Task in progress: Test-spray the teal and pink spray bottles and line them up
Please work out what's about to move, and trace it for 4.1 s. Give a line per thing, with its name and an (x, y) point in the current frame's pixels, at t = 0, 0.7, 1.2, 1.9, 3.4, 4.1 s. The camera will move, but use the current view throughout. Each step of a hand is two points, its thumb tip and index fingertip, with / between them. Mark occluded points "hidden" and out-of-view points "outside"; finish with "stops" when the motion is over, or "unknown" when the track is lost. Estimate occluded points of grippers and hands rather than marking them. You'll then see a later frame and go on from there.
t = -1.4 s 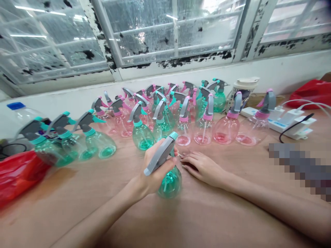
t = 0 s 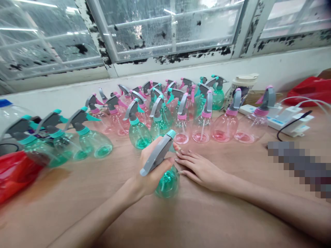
left hand: (173, 156)/(175, 153) (173, 158)/(177, 148) (172, 158)/(177, 145) (172, 157)/(173, 153) (171, 157)/(172, 154) (177, 156)/(174, 144)

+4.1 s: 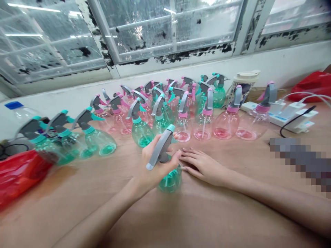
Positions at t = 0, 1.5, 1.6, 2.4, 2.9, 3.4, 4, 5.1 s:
teal spray bottle with grey head: (168, 166) (111, 154) (111, 152) (118, 137) (120, 136) (118, 132) stops
teal spray bottle with grey head: (141, 127) (141, 127) (141, 127) (141, 131) (141, 135) (138, 153) (140, 201) (167, 163)
left hand: (178, 151)/(175, 140) (112, 153)/(106, 145) (113, 151)/(107, 143) (121, 136)/(114, 128) (121, 134)/(114, 126) (103, 152)/(103, 140) (147, 180)/(146, 157) (175, 148)/(184, 139)
right hand: (184, 169)/(177, 158) (166, 160)/(162, 153) (153, 153)/(150, 144) (131, 129)/(142, 123) (132, 134)/(144, 126) (127, 157)/(140, 143) (134, 222)/(144, 188) (185, 169)/(178, 155)

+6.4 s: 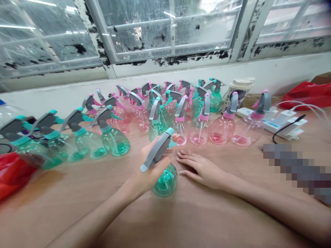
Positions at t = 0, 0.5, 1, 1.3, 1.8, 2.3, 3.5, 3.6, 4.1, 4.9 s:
left hand: (173, 155)/(180, 140) (171, 155)/(170, 154) (169, 156)/(170, 154) (169, 155)/(173, 150) (170, 154)/(170, 154) (169, 155)/(172, 154) (169, 154)/(174, 151) (168, 153)/(172, 151) (170, 152)/(176, 143) (170, 154)/(176, 139)

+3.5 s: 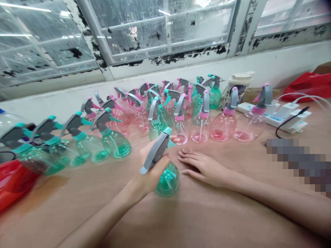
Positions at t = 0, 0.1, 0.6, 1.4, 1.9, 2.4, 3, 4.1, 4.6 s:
teal spray bottle with grey head: (164, 169) (164, 169) (165, 168) (166, 168) (164, 169) (165, 168) (165, 168) (163, 171) (137, 157)
left hand: (170, 154)/(174, 151) (169, 154)/(172, 151) (170, 153)/(176, 143) (171, 154)/(176, 139) (169, 153)/(175, 149) (172, 152)/(177, 139) (174, 152)/(177, 140) (170, 180)/(158, 156) (145, 164)/(129, 151)

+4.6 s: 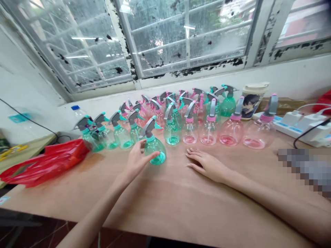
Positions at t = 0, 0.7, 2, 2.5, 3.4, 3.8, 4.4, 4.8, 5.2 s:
teal spray bottle with grey head: (153, 145) (153, 134) (153, 131) stops
teal spray bottle with grey head: (171, 127) (171, 127) (174, 153) (177, 167) (175, 157) (176, 155) stops
left hand: (158, 151)/(147, 141) (158, 139)/(146, 130) (157, 136)/(144, 129) (184, 165)/(180, 139) (179, 147)/(184, 133) (180, 147)/(186, 134) (183, 147)/(186, 136) (182, 147)/(187, 133) (182, 146)/(186, 133)
right hand: (189, 166)/(185, 157) (185, 151)/(182, 147) (172, 158)/(176, 146) (172, 182)/(178, 161) (195, 159)/(192, 157) stops

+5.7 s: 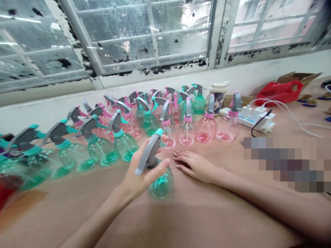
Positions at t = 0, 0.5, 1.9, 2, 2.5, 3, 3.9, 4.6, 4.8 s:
left hand: (168, 158)/(167, 142) (165, 159)/(171, 143) (162, 163)/(170, 146) (162, 163)/(170, 146) (162, 163)/(170, 149) (163, 161)/(169, 148) stops

